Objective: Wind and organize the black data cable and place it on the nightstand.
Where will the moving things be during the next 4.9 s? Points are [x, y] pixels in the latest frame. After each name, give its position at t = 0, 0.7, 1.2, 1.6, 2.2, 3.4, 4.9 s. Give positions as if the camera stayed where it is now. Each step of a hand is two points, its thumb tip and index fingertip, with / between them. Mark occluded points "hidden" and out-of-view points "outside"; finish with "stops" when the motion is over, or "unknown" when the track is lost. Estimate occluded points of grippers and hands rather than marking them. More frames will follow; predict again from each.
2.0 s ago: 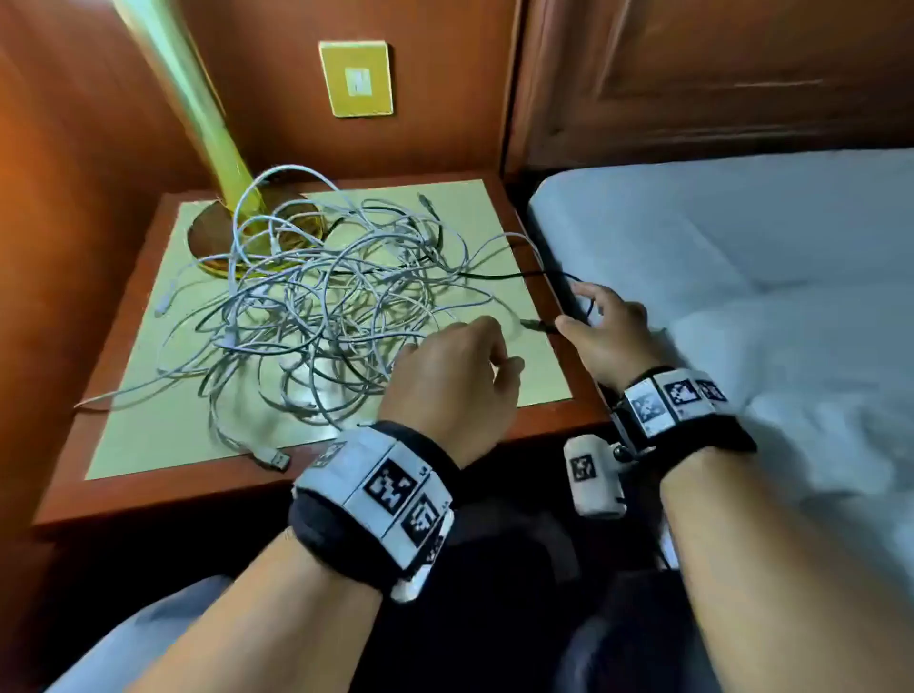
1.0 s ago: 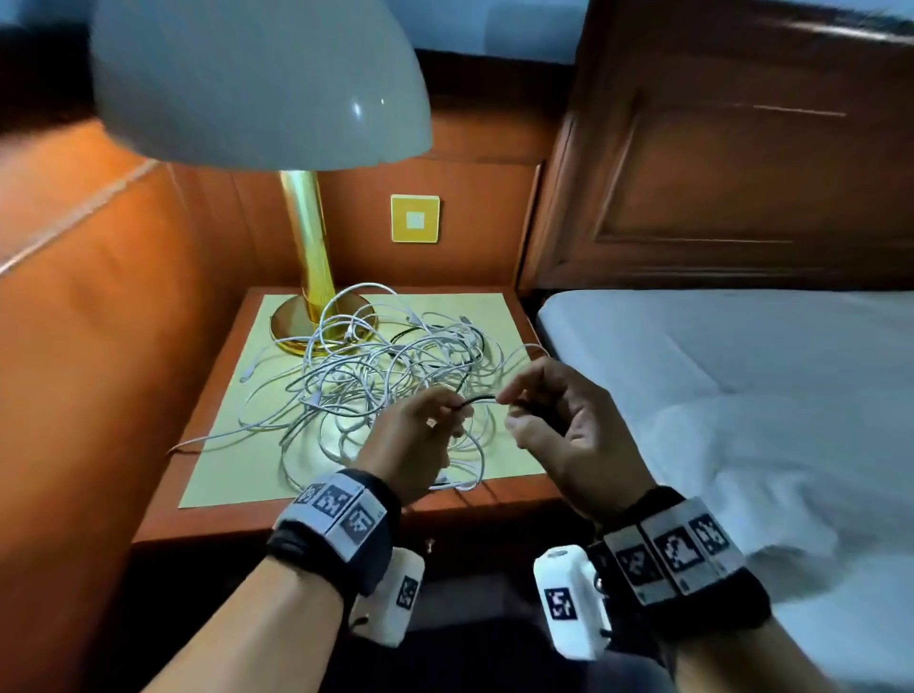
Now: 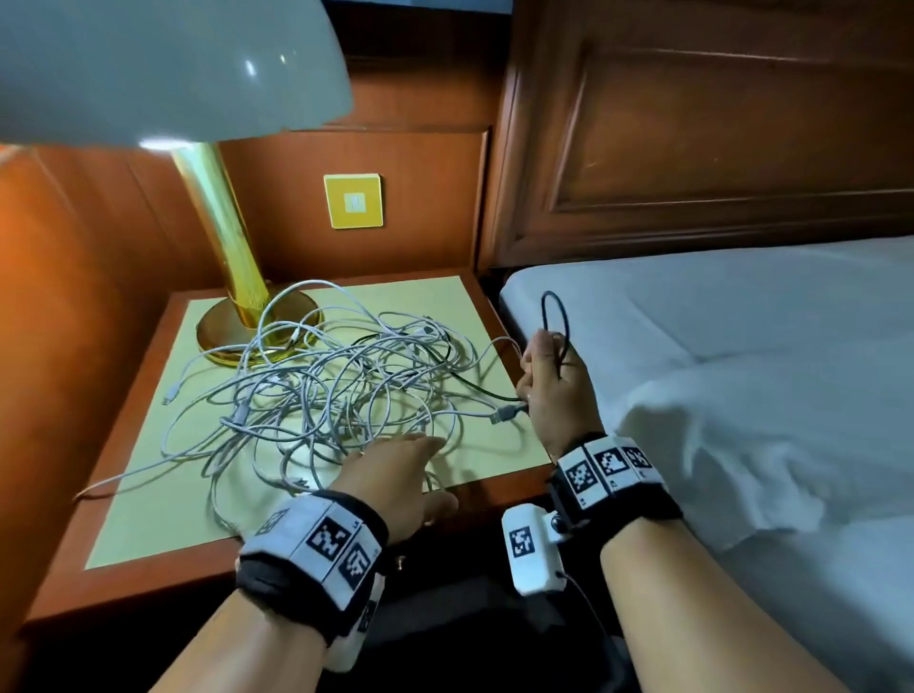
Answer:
black data cable: [540, 357] [537, 364] [573, 366] [544, 369] [605, 364] [493, 403] [535, 348]
left hand: [459, 496]/[444, 434] [466, 462]/[457, 407] [459, 475]/[467, 447] [454, 459]/[444, 442] [443, 442]/[436, 425] [450, 448]/[443, 426] [437, 331]/[447, 361]
right hand: [538, 328]/[527, 363] [512, 353]/[543, 397] [556, 372]/[553, 375] [553, 377]/[561, 384] [583, 348]/[592, 395] [544, 433]/[558, 440] [522, 360]/[525, 373]

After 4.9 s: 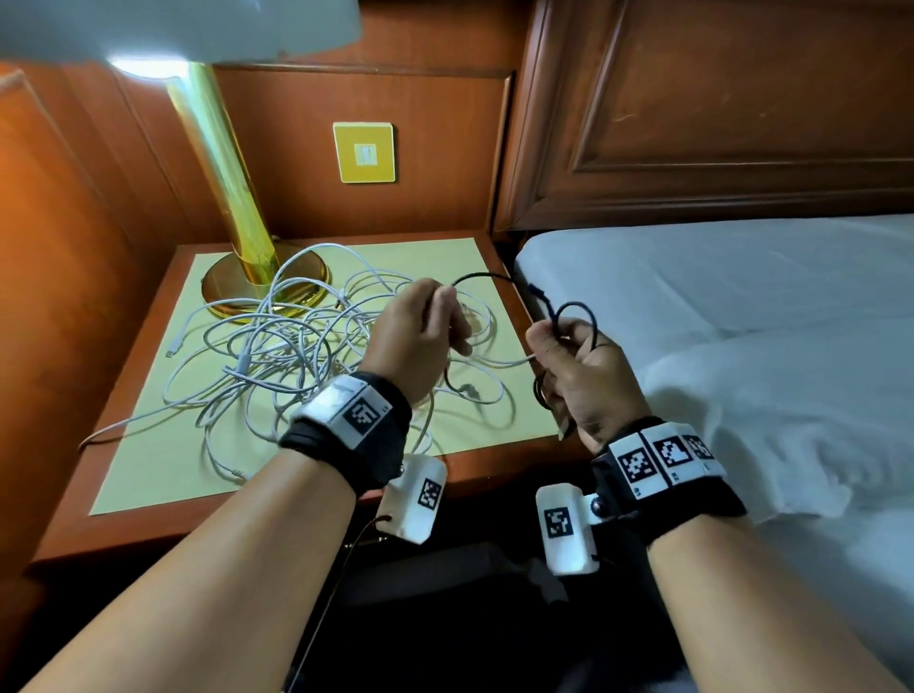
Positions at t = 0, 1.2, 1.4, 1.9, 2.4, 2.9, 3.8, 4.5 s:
black data cable: [550, 312] [327, 598] outside [511, 439] [604, 360] [547, 477] [512, 467] [534, 478]
left hand: [446, 289]/[455, 323] [262, 614]/[307, 547] [323, 648]/[359, 640] [400, 489]/[395, 506] [469, 416]/[478, 423] [545, 476]/[550, 467] [495, 429]/[507, 421] [515, 436]/[522, 426]
right hand: [535, 324]/[539, 338] [368, 627]/[394, 531] outside [630, 447]/[603, 446] [689, 373]/[677, 358] [574, 460]/[551, 473] [557, 461]/[547, 473] [560, 445]/[538, 465]

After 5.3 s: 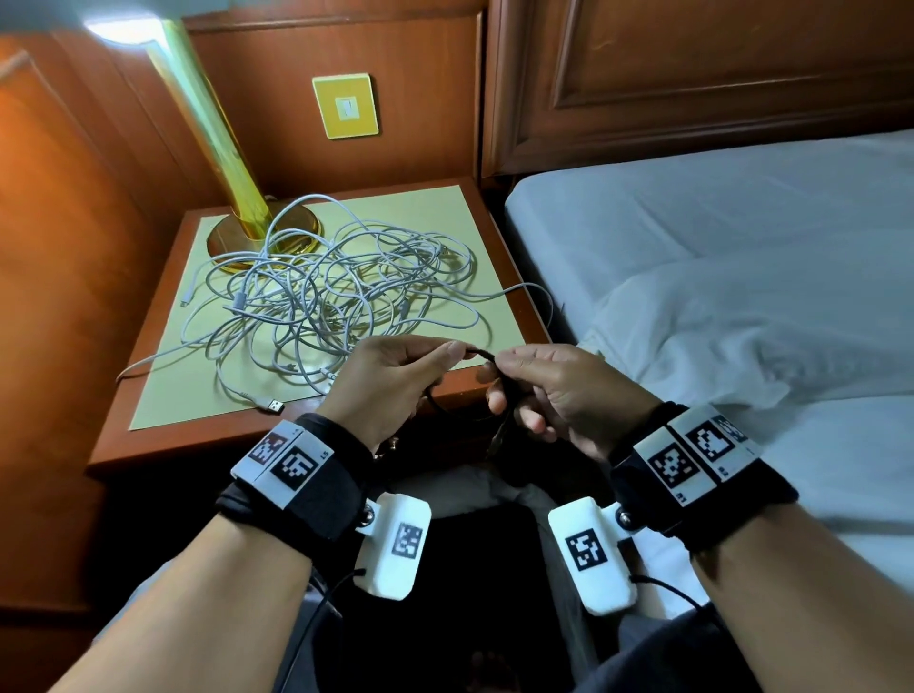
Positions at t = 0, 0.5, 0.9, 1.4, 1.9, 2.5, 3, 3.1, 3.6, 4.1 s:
black data cable: [493, 374] [496, 356] [582, 284] [490, 365] [481, 383] [481, 368] [479, 369] [477, 366] [472, 352] [481, 346]
left hand: [461, 342]/[471, 349] [440, 343]/[458, 330] [392, 339]/[399, 336] [481, 366]/[483, 357] [467, 358]/[462, 349] [473, 360]/[484, 353] [451, 336]/[460, 367] [446, 330]/[455, 363] [438, 322]/[447, 354] [449, 326]/[461, 352]
right hand: [497, 353]/[482, 379] [517, 332]/[506, 343] [619, 268]/[605, 275] [497, 351]/[490, 367] [497, 351]/[484, 376] [499, 332]/[493, 372] [484, 343]/[474, 368] [484, 354]/[472, 364] [475, 355]/[478, 362] [494, 344]/[488, 342]

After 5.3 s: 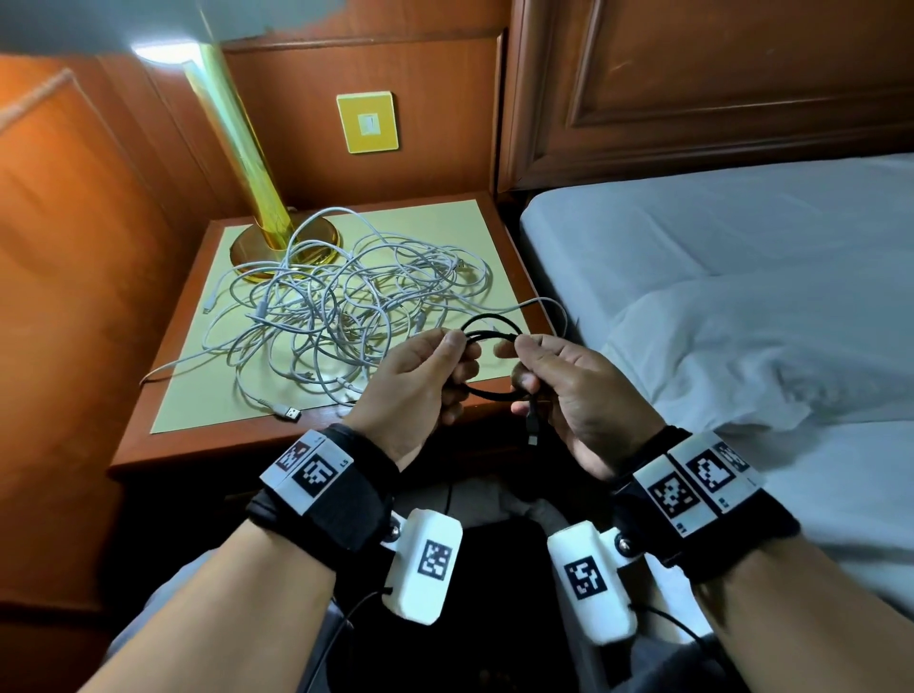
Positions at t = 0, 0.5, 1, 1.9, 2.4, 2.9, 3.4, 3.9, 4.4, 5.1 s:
black data cable: [493, 357] [490, 368] [492, 370] [520, 348] [556, 311] [527, 344] [499, 385] [495, 381] [494, 378] [555, 316]
left hand: [456, 333]/[474, 359] [458, 319]/[445, 373] [468, 338]/[468, 376] [458, 343]/[462, 331] [450, 365]/[459, 357] [496, 380]/[502, 375] [490, 368]/[469, 351] [472, 362]/[484, 384] [468, 339]/[471, 379] [457, 370]/[469, 362]
right hand: [517, 334]/[495, 353] [509, 342]/[497, 372] [509, 349]/[503, 348] [557, 314]/[561, 347] [592, 294]/[583, 328] [534, 336]/[531, 365] [513, 355]/[513, 394] [509, 345]/[522, 382] [516, 352]/[503, 382] [581, 303]/[567, 336]

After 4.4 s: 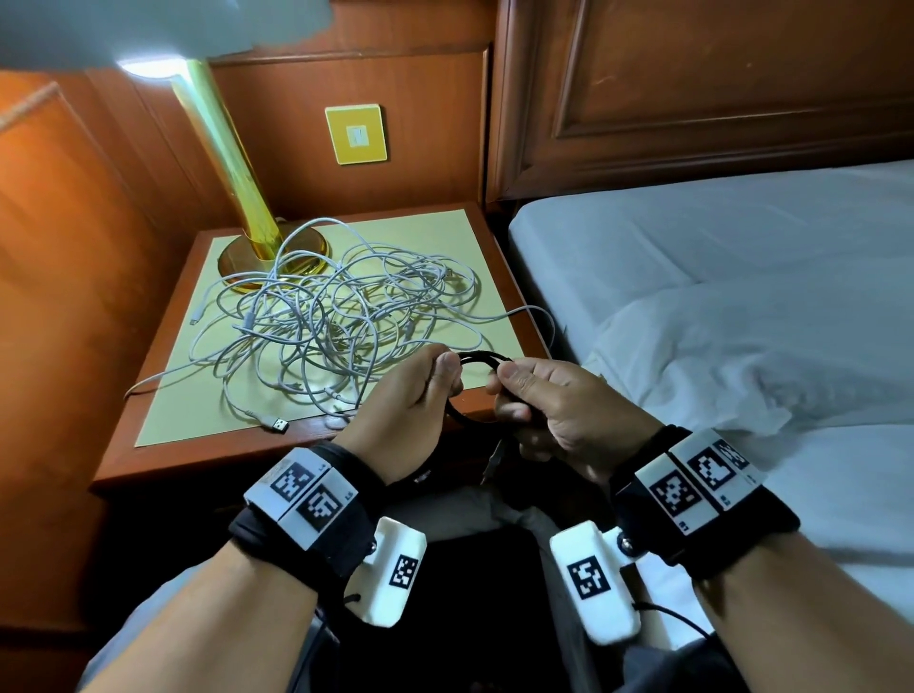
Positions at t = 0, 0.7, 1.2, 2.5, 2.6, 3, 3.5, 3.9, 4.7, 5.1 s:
black data cable: [480, 387] [539, 325] [492, 380] [485, 372] [487, 375] [485, 372] [495, 374] [506, 361] [489, 370] [497, 376]
left hand: [454, 349]/[457, 389] [444, 380]/[456, 371] [467, 369]/[462, 364] [473, 367]/[479, 351] [475, 364]/[483, 352] [495, 390]/[487, 364] [482, 388]/[466, 373] [499, 389]/[479, 390] [460, 363]/[476, 375] [470, 367]/[482, 389]
right hand: [502, 361]/[489, 391] [565, 313]/[551, 345] [496, 362]/[492, 391] [502, 348]/[498, 380] [500, 348]/[496, 376] [500, 350]/[512, 381] [499, 358]/[514, 375] [523, 330]/[520, 365] [507, 358]/[519, 380] [511, 366]/[520, 382]

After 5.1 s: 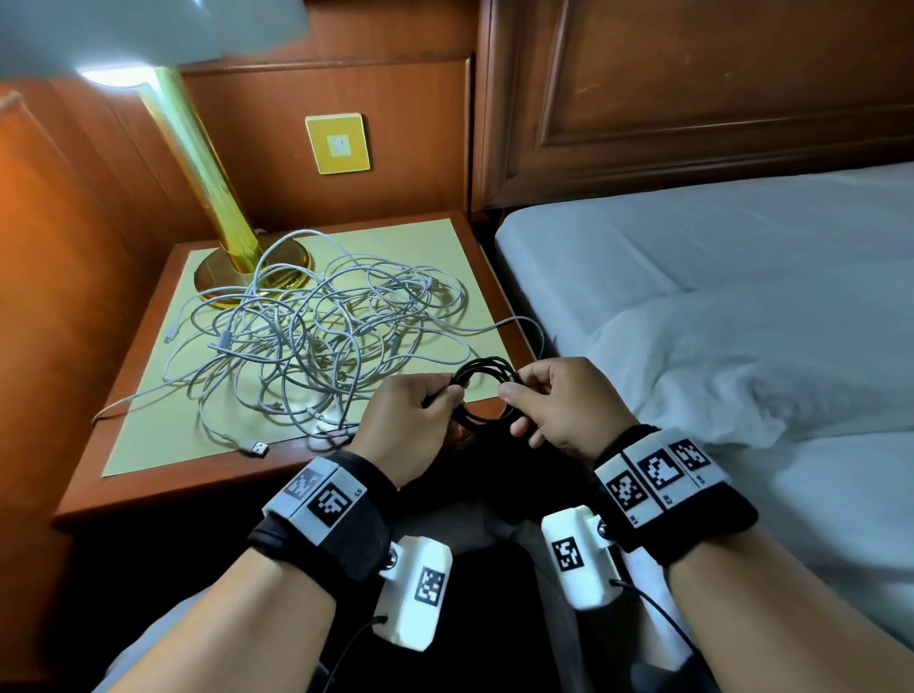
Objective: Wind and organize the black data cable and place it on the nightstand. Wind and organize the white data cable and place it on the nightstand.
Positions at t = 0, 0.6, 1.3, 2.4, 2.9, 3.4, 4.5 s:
black data cable: [486, 391] [506, 381] [502, 378] [502, 378] [502, 378] [502, 378] hidden
white data cable: hidden hidden [483, 321] [422, 243] [251, 184] [247, 272] [238, 249]
left hand: [458, 384]/[471, 406] [459, 373]/[454, 362] [427, 360]/[429, 334] [323, 382]/[347, 362] [299, 333]/[272, 298] [221, 311]/[228, 305] [209, 326]/[196, 287]
right hand: [501, 382]/[510, 398] [521, 368]/[529, 364] [506, 303]/[512, 299] [456, 209]/[459, 217] [250, 150]/[262, 156] [256, 254]/[264, 267] [246, 260]/[241, 293]

